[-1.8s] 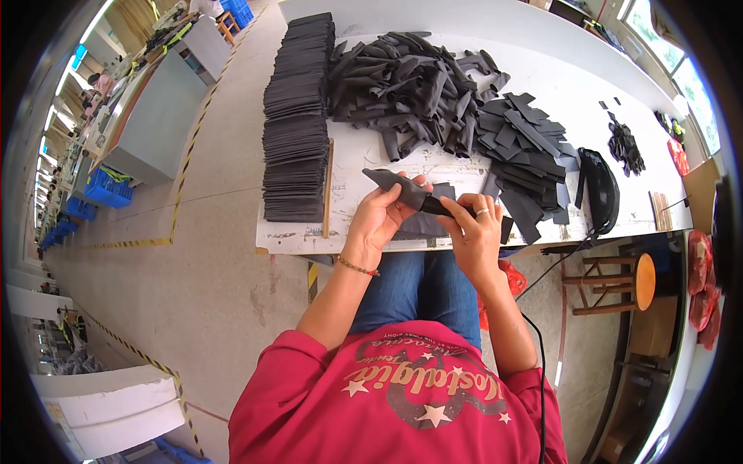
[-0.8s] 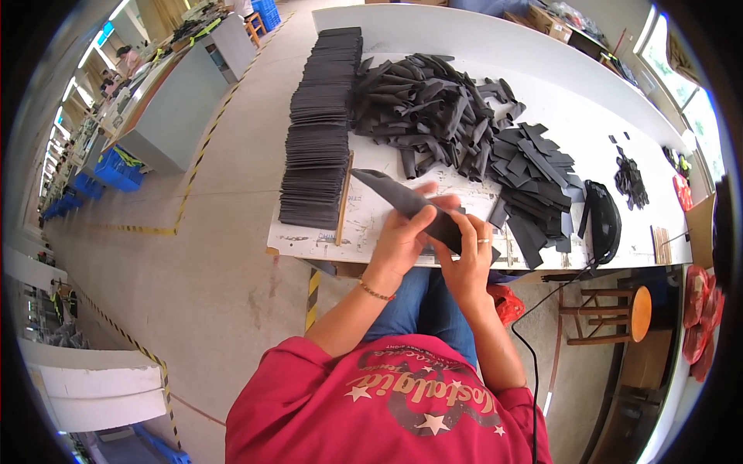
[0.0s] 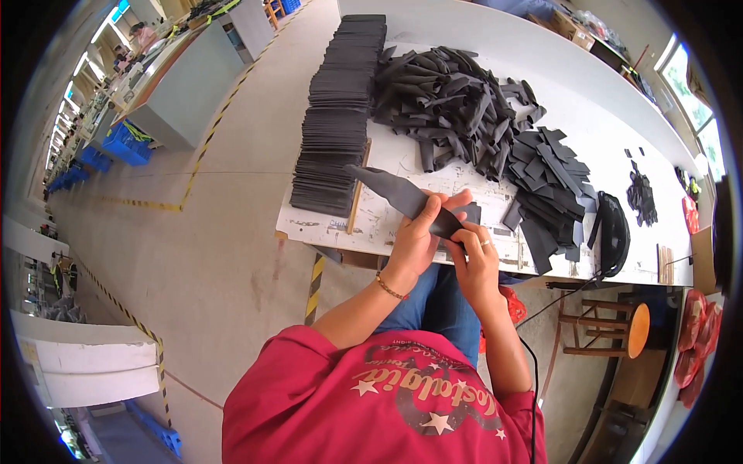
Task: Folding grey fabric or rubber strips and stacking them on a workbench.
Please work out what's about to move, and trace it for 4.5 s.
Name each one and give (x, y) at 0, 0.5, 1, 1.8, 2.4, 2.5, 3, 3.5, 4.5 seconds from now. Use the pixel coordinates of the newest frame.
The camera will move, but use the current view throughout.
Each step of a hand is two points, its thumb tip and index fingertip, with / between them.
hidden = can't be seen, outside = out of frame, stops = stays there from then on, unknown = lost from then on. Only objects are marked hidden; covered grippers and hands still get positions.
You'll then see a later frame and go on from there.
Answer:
grey fabric sleeve: (409, 200) (409, 203) (403, 187) (398, 201) (422, 209) (427, 207) (410, 255) (393, 255) (405, 214)
flat black insert strip: (460, 241) (450, 236) hidden hidden (455, 241) (458, 239) hidden hidden (437, 249)
left hand: (433, 197)/(444, 198) (423, 192)/(436, 196) (418, 177)/(431, 181) (415, 192)/(429, 185) (404, 165)/(408, 154) (415, 168)/(419, 155) (453, 246)/(453, 250) (425, 242)/(431, 244) (400, 177)/(407, 183)
right hand: (450, 243)/(457, 236) (448, 249)/(454, 237) (449, 245)/(454, 240) (435, 243)/(439, 234) (458, 255)/(461, 252) (460, 256)/(463, 253) (449, 240)/(452, 229) (474, 220)/(488, 228) (438, 261)/(444, 260)

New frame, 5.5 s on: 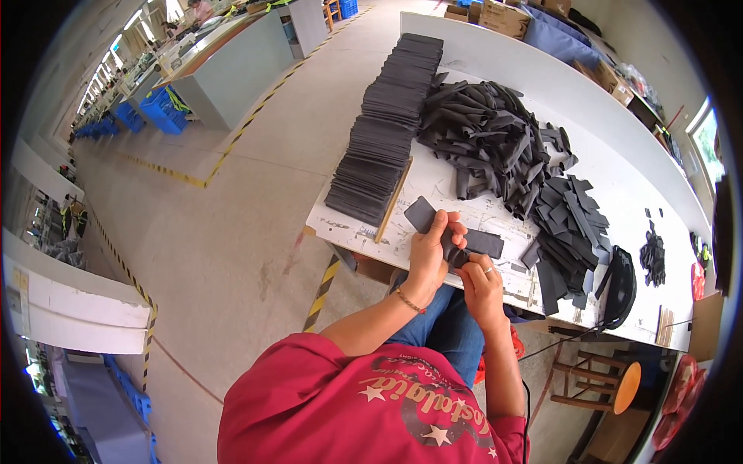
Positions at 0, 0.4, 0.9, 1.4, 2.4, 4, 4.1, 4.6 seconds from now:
grey fabric sleeve: (435, 230) (433, 232) (444, 230) (463, 234) (463, 242) (446, 253) (446, 254) (448, 232)
right hand: (460, 271)/(466, 268) (459, 269)/(464, 267) (473, 258)/(478, 259) (484, 258)/(485, 260) (499, 265)/(483, 262) (466, 271)/(465, 271) (471, 272)/(469, 273) (486, 251)/(479, 247)

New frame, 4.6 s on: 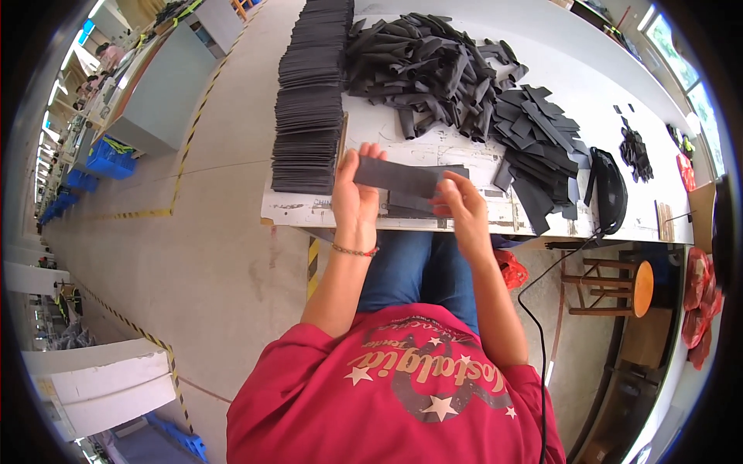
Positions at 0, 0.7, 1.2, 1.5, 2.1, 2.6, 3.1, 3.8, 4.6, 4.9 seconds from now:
grey fabric sleeve: (398, 177) (423, 204) stops
grey fabric sleeve: (406, 119) (406, 119) (406, 119) (401, 126) (425, 147) (422, 153) (424, 157) (399, 163) (389, 166) (433, 175)
flat black insert strip: (532, 208) (532, 208) (527, 197) (523, 208) (449, 192) (471, 200) (492, 194) (447, 203) (439, 204) hidden
left hand: (349, 153)/(355, 152) (404, 190)/(392, 187) (397, 120)/(384, 122) (398, 128)/(394, 131) (417, 158)/(428, 155) (414, 157)/(427, 157) (422, 162)/(433, 162) (420, 161)/(434, 166) (420, 163)/(433, 174) (432, 173)/(452, 179)
right hand: (450, 185)/(442, 183) (453, 203)/(459, 199) (522, 206)/(529, 200) (525, 210)/(525, 204) (441, 213)/(453, 198) (460, 215)/(467, 190) (471, 197)/(472, 182) (432, 208)/(445, 190) (430, 212)/(439, 197) (445, 235)/(451, 219)

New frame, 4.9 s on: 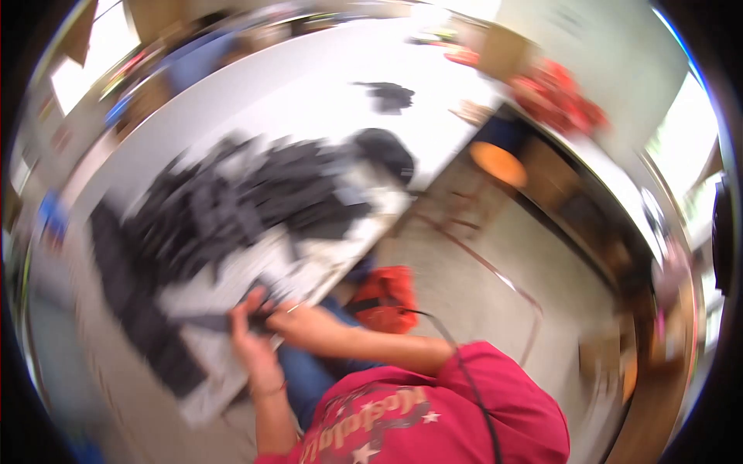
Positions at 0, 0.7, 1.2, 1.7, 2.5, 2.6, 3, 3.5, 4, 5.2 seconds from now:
grey fabric sleeve: (221, 322) (319, 262) (310, 277) (279, 278) (219, 322) (214, 324) (217, 331) (220, 328) (221, 326) (215, 325)
left hand: (237, 306)/(252, 295) (292, 231)/(314, 233) (295, 250)/(312, 247) (294, 267)/(315, 264) (207, 306)/(215, 299) (206, 310)/(220, 304) (209, 320)/(228, 313) (218, 319)/(236, 314) (222, 314)/(239, 314) (198, 320)/(205, 294)
right hand: (286, 334)/(278, 321) (347, 296)/(354, 287) (344, 298)/(351, 296) (335, 299)/(334, 288) (293, 332)/(293, 327) (287, 331)/(287, 326) (266, 329)/(265, 326) (264, 324)/(262, 321) (264, 322)/(262, 318) (257, 307)/(262, 308)

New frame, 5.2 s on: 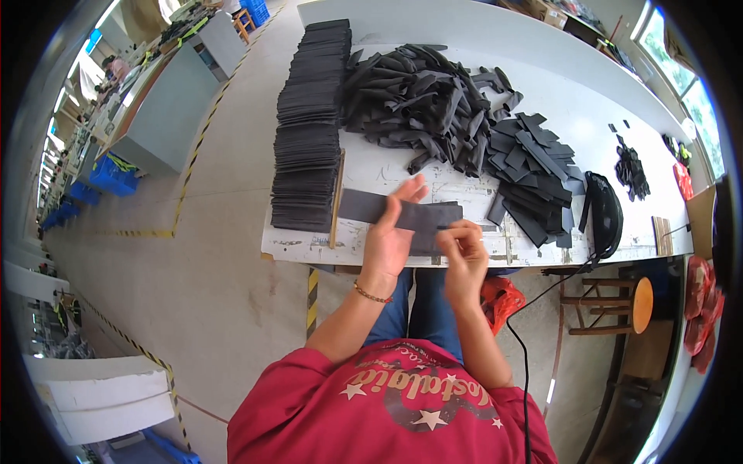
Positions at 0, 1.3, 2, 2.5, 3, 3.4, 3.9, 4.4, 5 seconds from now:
grey fabric sleeve: (392, 212) (385, 225) (390, 225) (397, 227) (408, 224) (407, 218) (406, 201) (415, 203) (426, 209)
left hand: (387, 196)/(411, 181) (395, 195)/(415, 191) (375, 188)/(395, 184) (368, 188)/(387, 183) (389, 210)/(392, 212) (396, 211)/(400, 214) (420, 226)/(419, 230) (422, 232)/(427, 239) (381, 163)/(383, 163)
right hand: (442, 233)/(444, 238) (423, 236)/(417, 238) (416, 249)/(417, 237) (427, 237)/(421, 237) (436, 242)/(439, 231) (442, 226)/(441, 220) (442, 221)/(437, 223) (450, 217)/(445, 220) (459, 211)/(461, 208)

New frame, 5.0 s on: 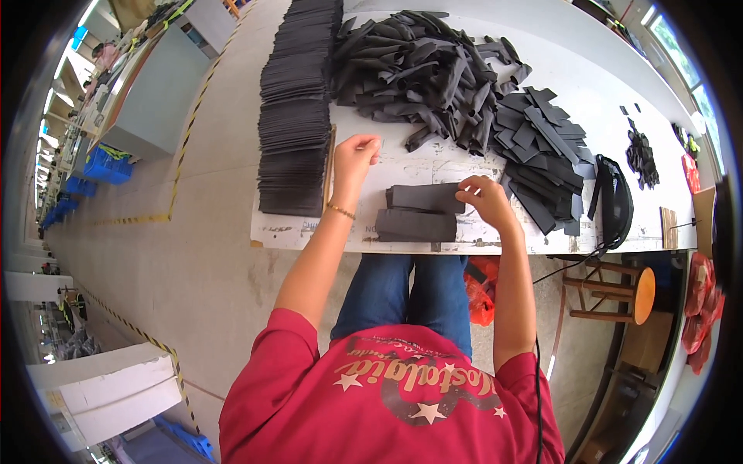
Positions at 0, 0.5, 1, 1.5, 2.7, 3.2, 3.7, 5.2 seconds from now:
grey fabric sleeve: (426, 197) (450, 198) (450, 198) (450, 198) (450, 198) (450, 198) hidden hidden
grey fabric sleeve: hidden (404, 112) (402, 147) (405, 169) (415, 172) (416, 176) (412, 174) (400, 195)
flat black insert strip: hidden (518, 203) (512, 205) (489, 232) (464, 222) (486, 223) (482, 221) (450, 228)
left hand: (377, 140)/(379, 140) (415, 113)/(411, 120) (401, 149)/(411, 147) (410, 178)/(415, 162) (417, 175)/(423, 169) (426, 183)/(430, 175) (420, 179)/(421, 168) (419, 185)/(439, 186)
right hand: (463, 193)/(465, 189) (513, 212)/(517, 204) (505, 218)/(513, 211) (496, 240)/(500, 225) (464, 235)/(469, 216) (474, 222)/(472, 209) (472, 224)/(474, 207) (449, 241)/(453, 234)

